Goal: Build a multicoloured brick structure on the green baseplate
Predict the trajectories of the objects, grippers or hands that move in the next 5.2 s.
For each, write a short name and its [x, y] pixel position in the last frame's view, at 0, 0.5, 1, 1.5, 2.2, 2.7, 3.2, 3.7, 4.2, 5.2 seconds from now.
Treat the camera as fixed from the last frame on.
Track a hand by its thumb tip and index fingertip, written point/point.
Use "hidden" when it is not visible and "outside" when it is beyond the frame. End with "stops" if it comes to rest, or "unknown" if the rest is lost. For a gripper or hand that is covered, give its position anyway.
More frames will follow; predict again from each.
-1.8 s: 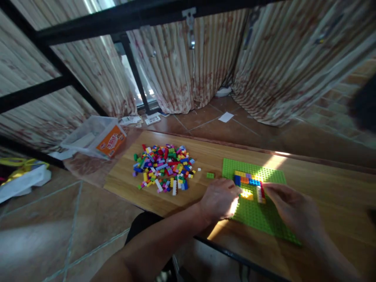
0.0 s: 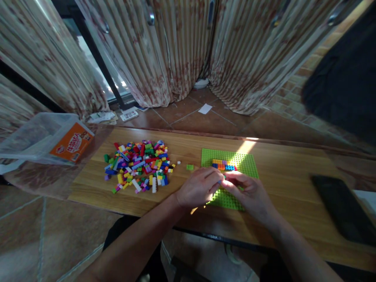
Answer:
small pale blue brick: [223, 178] [221, 177] [218, 178] [194, 159] [217, 175] [233, 182] [231, 182] hidden hidden [232, 182]
tiny dark green brick: hidden [225, 177] [225, 178] [197, 178] hidden hidden hidden hidden hidden hidden
left hand: [221, 184]/[223, 185] [221, 181]/[222, 177] [216, 177]/[218, 176] [196, 160]/[196, 157] [217, 180]/[218, 173] [214, 182]/[217, 179] [214, 184]/[218, 181] [223, 196]/[230, 182] [226, 192]/[228, 184] [216, 180]/[222, 175]
right hand: [223, 183]/[221, 179] [224, 184]/[222, 177] [226, 179]/[224, 180] [207, 178]/[203, 173] [219, 180]/[214, 175] [235, 183]/[232, 180] [232, 182]/[230, 181] [232, 182]/[229, 182] [232, 182]/[229, 183] [241, 175]/[238, 177]

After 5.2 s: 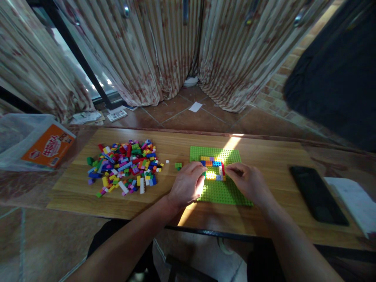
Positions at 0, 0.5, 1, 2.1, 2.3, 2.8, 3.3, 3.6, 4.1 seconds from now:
left hand: [204, 177]/[209, 172] [208, 185]/[214, 180] [209, 184]/[215, 180] [200, 174]/[205, 171] [203, 176]/[206, 175] [205, 179]/[205, 177] [206, 178]/[205, 178] [206, 179]/[205, 176] [215, 187]/[216, 180]
right hand: [226, 170]/[224, 173] [218, 176]/[222, 175] [217, 176]/[222, 175] [216, 171]/[219, 172] [212, 173]/[215, 173] [210, 174]/[212, 176] [209, 174]/[211, 176] [222, 165]/[221, 168] [226, 162]/[225, 164]

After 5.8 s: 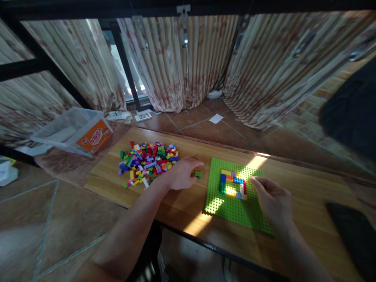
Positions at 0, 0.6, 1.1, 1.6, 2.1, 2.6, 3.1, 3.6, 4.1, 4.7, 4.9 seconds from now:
lime green brick: [198, 174] [193, 174] [188, 173] [188, 173] [188, 173] [188, 173] [188, 173] [188, 173] [188, 173] [188, 173] hidden
red, orange and pale blue brick cluster: hidden hidden hidden hidden [214, 175] [221, 183] [219, 187] [216, 189] [215, 191] [213, 188] [194, 178]
light blue square brick: hidden hidden hidden hidden hidden hidden hidden [228, 185] [231, 186] [228, 183] [215, 187]
left hand: [194, 176]/[205, 167] [189, 176]/[196, 178] [140, 157]/[144, 148] [146, 159]/[150, 149] [212, 171]/[217, 175] [222, 174]/[226, 184] [226, 181]/[227, 186] [227, 182]/[225, 187] [226, 177]/[223, 191] [223, 181]/[218, 187] [203, 172]/[201, 179]

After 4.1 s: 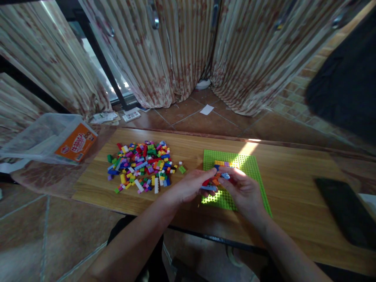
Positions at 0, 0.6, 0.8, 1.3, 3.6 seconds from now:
red, orange and pale blue brick cluster: [210, 184] [207, 181] [188, 174] hidden hidden
light blue square brick: [225, 176] [222, 174] [209, 180] [193, 167] hidden
left hand: [219, 168]/[218, 183] [216, 173]/[213, 179] [197, 166]/[195, 173] [181, 161]/[179, 160] [129, 136]/[141, 140]
right hand: [220, 180]/[218, 171] [222, 177]/[218, 172] [208, 181]/[205, 179] [188, 167]/[186, 166] [159, 168]/[158, 170]

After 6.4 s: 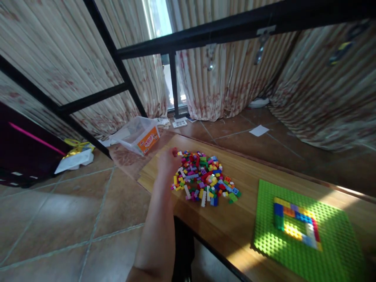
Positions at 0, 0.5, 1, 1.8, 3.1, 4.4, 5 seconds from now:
green square brick: hidden hidden [244, 173] [304, 216] [320, 219] [296, 219] [292, 220]
long grey brick: hidden hidden [236, 175] [284, 222] hidden hidden hidden
dark blue brick: hidden hidden hidden hidden [343, 242] [304, 229] [299, 229]
left hand: [181, 157]/[182, 155] [177, 166]/[177, 164] [237, 172]/[242, 169] [290, 215]/[290, 206] [264, 200]/[262, 202] [250, 204]/[244, 201] [261, 213]/[255, 213]

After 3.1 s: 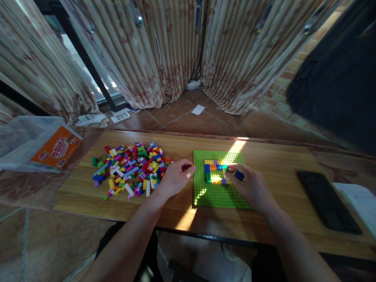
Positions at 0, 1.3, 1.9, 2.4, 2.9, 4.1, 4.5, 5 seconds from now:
green square brick: [225, 167] [214, 173] [212, 175] stops
dark blue brick: [239, 175] [222, 177] [219, 179] [226, 178] [233, 176] hidden [234, 169] [227, 166]
left hand: [195, 169]/[195, 171] [187, 176]/[183, 176] [194, 180]/[191, 182] [195, 171]/[195, 176] [205, 177]/[208, 174] [210, 184]/[211, 175] [201, 167]/[208, 168] [208, 176]/[212, 176]
right hand: [227, 174]/[226, 171] [213, 175]/[211, 170] [210, 177]/[209, 173] [229, 163]/[225, 161] [220, 173]/[218, 173] [230, 165]/[226, 163] [236, 171]/[232, 164] [228, 171]/[227, 167]

